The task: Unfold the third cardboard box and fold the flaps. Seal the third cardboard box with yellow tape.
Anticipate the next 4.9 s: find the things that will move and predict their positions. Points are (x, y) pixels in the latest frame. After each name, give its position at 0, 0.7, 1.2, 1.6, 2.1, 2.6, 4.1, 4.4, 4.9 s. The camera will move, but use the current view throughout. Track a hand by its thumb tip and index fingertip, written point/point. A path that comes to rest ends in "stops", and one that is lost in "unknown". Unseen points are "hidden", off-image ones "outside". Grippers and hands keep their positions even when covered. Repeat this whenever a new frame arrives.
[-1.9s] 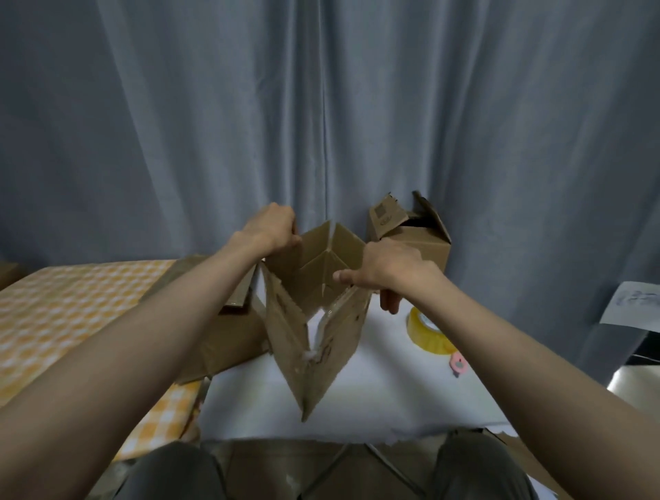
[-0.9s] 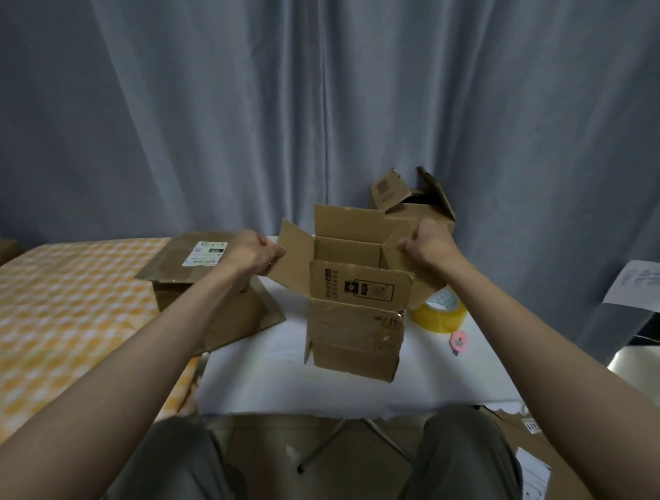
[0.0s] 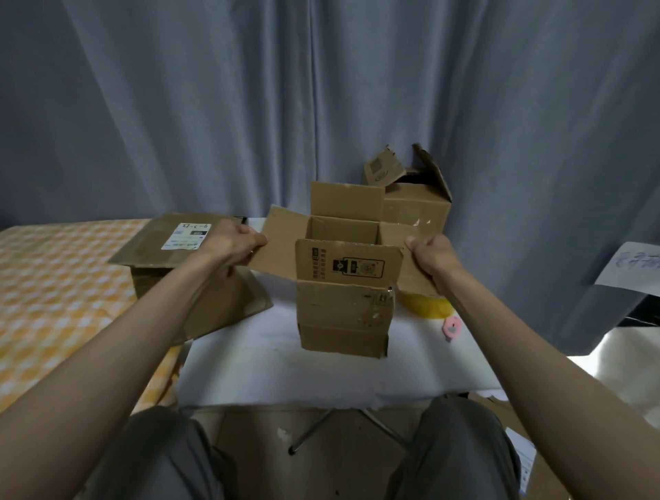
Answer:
brown cardboard box with printed flaps: (345, 273) (346, 276) (346, 277) (344, 280) (347, 280) (346, 280) (339, 290) stops
yellow tape roll: (427, 299) (427, 299) (427, 299) (427, 299) (427, 299) (427, 299) (433, 258) (447, 224) (453, 213)
left hand: (267, 237)/(265, 243) (322, 258)/(308, 234) (344, 219)/(304, 169) (346, 255)/(327, 225) (345, 256)/(325, 228) (304, 213)/(314, 206) (379, 268)/(359, 235) (392, 240)/(380, 214) (433, 198)/(447, 184)
right hand: (408, 234)/(414, 248) (415, 213)/(396, 249) (374, 266)/(397, 254) (367, 263)/(408, 229) (367, 234)/(358, 230) (362, 247)/(367, 229) (435, 273)/(433, 259) (453, 242)/(453, 220) (459, 234)/(453, 206)

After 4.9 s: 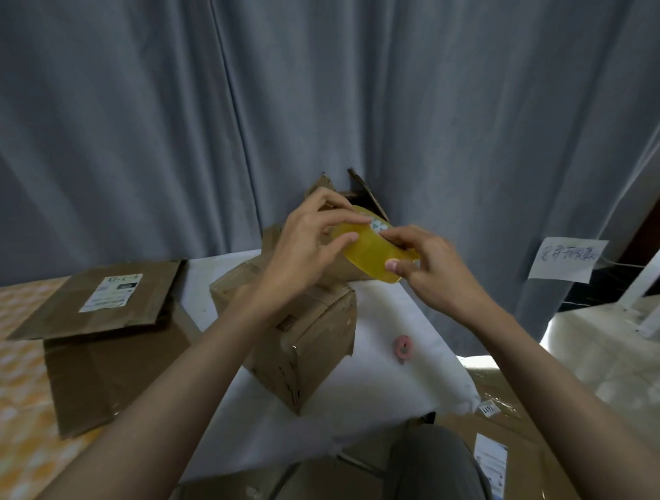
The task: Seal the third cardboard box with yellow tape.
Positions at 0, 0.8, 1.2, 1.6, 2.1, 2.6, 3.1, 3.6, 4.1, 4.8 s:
brown cardboard box with printed flaps: (290, 326) (290, 326) (290, 326) (290, 326) (290, 326) (282, 328) (284, 327) (265, 338) (260, 342) (258, 345)
yellow tape roll: (371, 245) (397, 288) (388, 328) (362, 321) (342, 305) (339, 305) (341, 304) (336, 296) (335, 298) (354, 317)
left hand: (354, 231)/(366, 215) (336, 220)/(342, 223) (294, 229)/(291, 224) (233, 223)/(232, 221) (244, 253)/(245, 250) (246, 259)/(257, 266) (253, 249)/(251, 264) (225, 271)/(225, 268) (255, 335)/(248, 276) (258, 335)/(262, 289)
right hand: (386, 262)/(377, 234) (382, 239)/(388, 258) (386, 249)/(380, 277) (332, 249)/(346, 278) (323, 251)/(342, 276) (320, 249)/(340, 273) (324, 247)/(344, 270) (330, 243)/(354, 268) (348, 236)/(354, 264) (374, 310)/(374, 285)

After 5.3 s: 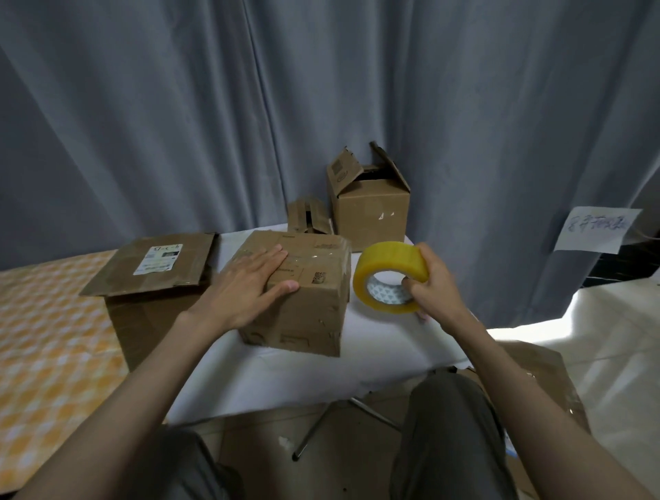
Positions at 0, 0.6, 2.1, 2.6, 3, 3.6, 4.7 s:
brown cardboard box with printed flaps: (292, 291) (292, 280) (265, 270) (257, 280) (294, 293) (296, 298) (294, 300)
yellow tape roll: (391, 277) (381, 290) (347, 293) (346, 279) (381, 270) (370, 261) (368, 254)
small pink box cutter: (422, 313) hidden (382, 268) (377, 247) (396, 232) (383, 217) (392, 282)
left hand: (296, 280)/(287, 245) (348, 274)/(318, 232) (346, 243)/(344, 243) (316, 235)/(319, 238) (341, 228)/(353, 230) (358, 245)/(359, 249) (359, 237)/(361, 240)
right hand: (407, 279)/(404, 257) (391, 284)/(392, 264) (385, 263)/(381, 272) (380, 240)/(373, 251) (395, 227)/(400, 241) (382, 213)/(379, 219) (387, 283)/(389, 284)

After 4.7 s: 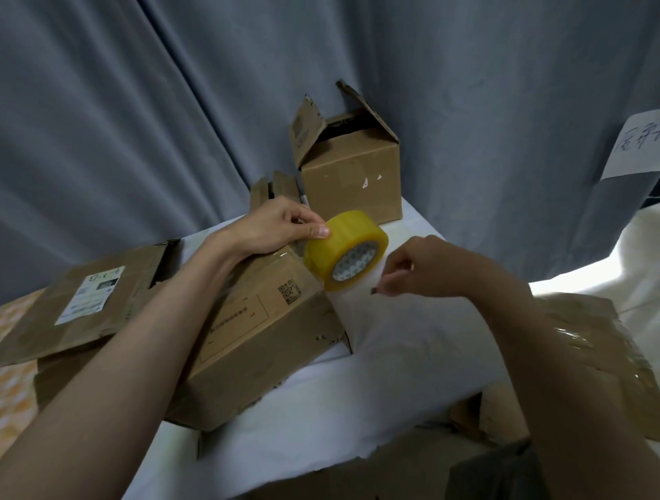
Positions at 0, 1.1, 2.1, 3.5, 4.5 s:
brown cardboard box with printed flaps: (256, 332) (256, 332) (235, 325) stops
yellow tape roll: (346, 249) (356, 248) (353, 256) (351, 258) (363, 273)
small pink box cutter: (386, 288) (398, 304) (398, 304) hidden hidden
left hand: (328, 229)/(335, 230) (321, 210)/(321, 212) (308, 249)/(316, 256) (340, 202)/(343, 203) (334, 236)/(338, 206)
right hand: (381, 285)/(384, 286) (325, 243)/(316, 213) (354, 236)/(347, 214) (346, 256)/(356, 209) (350, 254)/(340, 227)

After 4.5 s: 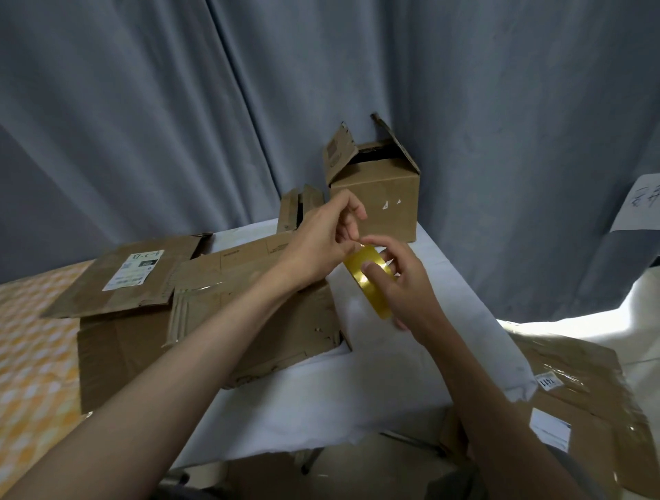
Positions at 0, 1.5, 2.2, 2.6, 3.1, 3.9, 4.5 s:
brown cardboard box with printed flaps: (254, 306) (254, 306) (254, 306) (254, 306) (249, 306) (271, 303) (300, 301)
yellow tape roll: (374, 280) (386, 351) (361, 341) (359, 339) (349, 331) (338, 334) (372, 346)
left hand: (354, 246)/(361, 220) (293, 196)/(296, 200) (296, 209)/(297, 213) (301, 220)/(293, 228) (311, 256)/(314, 250) (316, 268)/(315, 235) (356, 275)/(356, 248)
right hand: (366, 263)/(360, 239) (378, 301)/(382, 277) (333, 288)/(356, 264) (325, 291)/(350, 265) (326, 292)/(345, 262) (329, 305)/(343, 274) (355, 312)/(377, 291)

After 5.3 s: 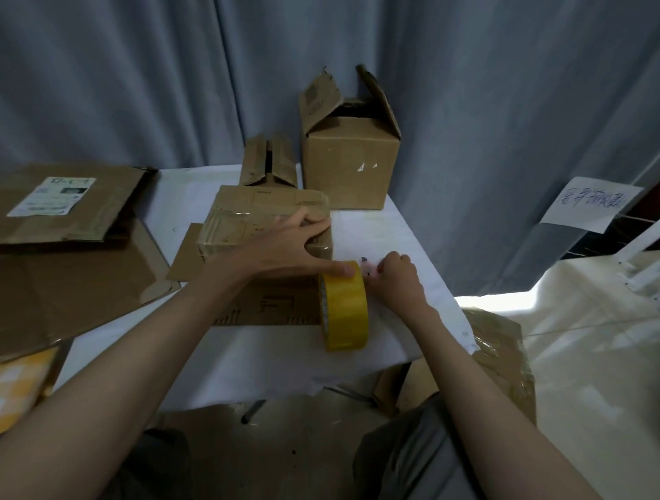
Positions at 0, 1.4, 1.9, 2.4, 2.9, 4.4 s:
yellow tape roll: (342, 305) (343, 306) (344, 305) (350, 307) (358, 304) (373, 283)
left hand: (351, 267)/(331, 217) (347, 274)/(329, 220) (349, 273)/(330, 219) (337, 233)/(330, 217) (336, 247)/(331, 208) (359, 227)/(360, 229)
right hand: (367, 262)/(384, 271) (368, 279)/(381, 278) (341, 259)/(343, 266) (352, 264)/(357, 260) (371, 263)/(366, 262) (378, 259)/(385, 245)

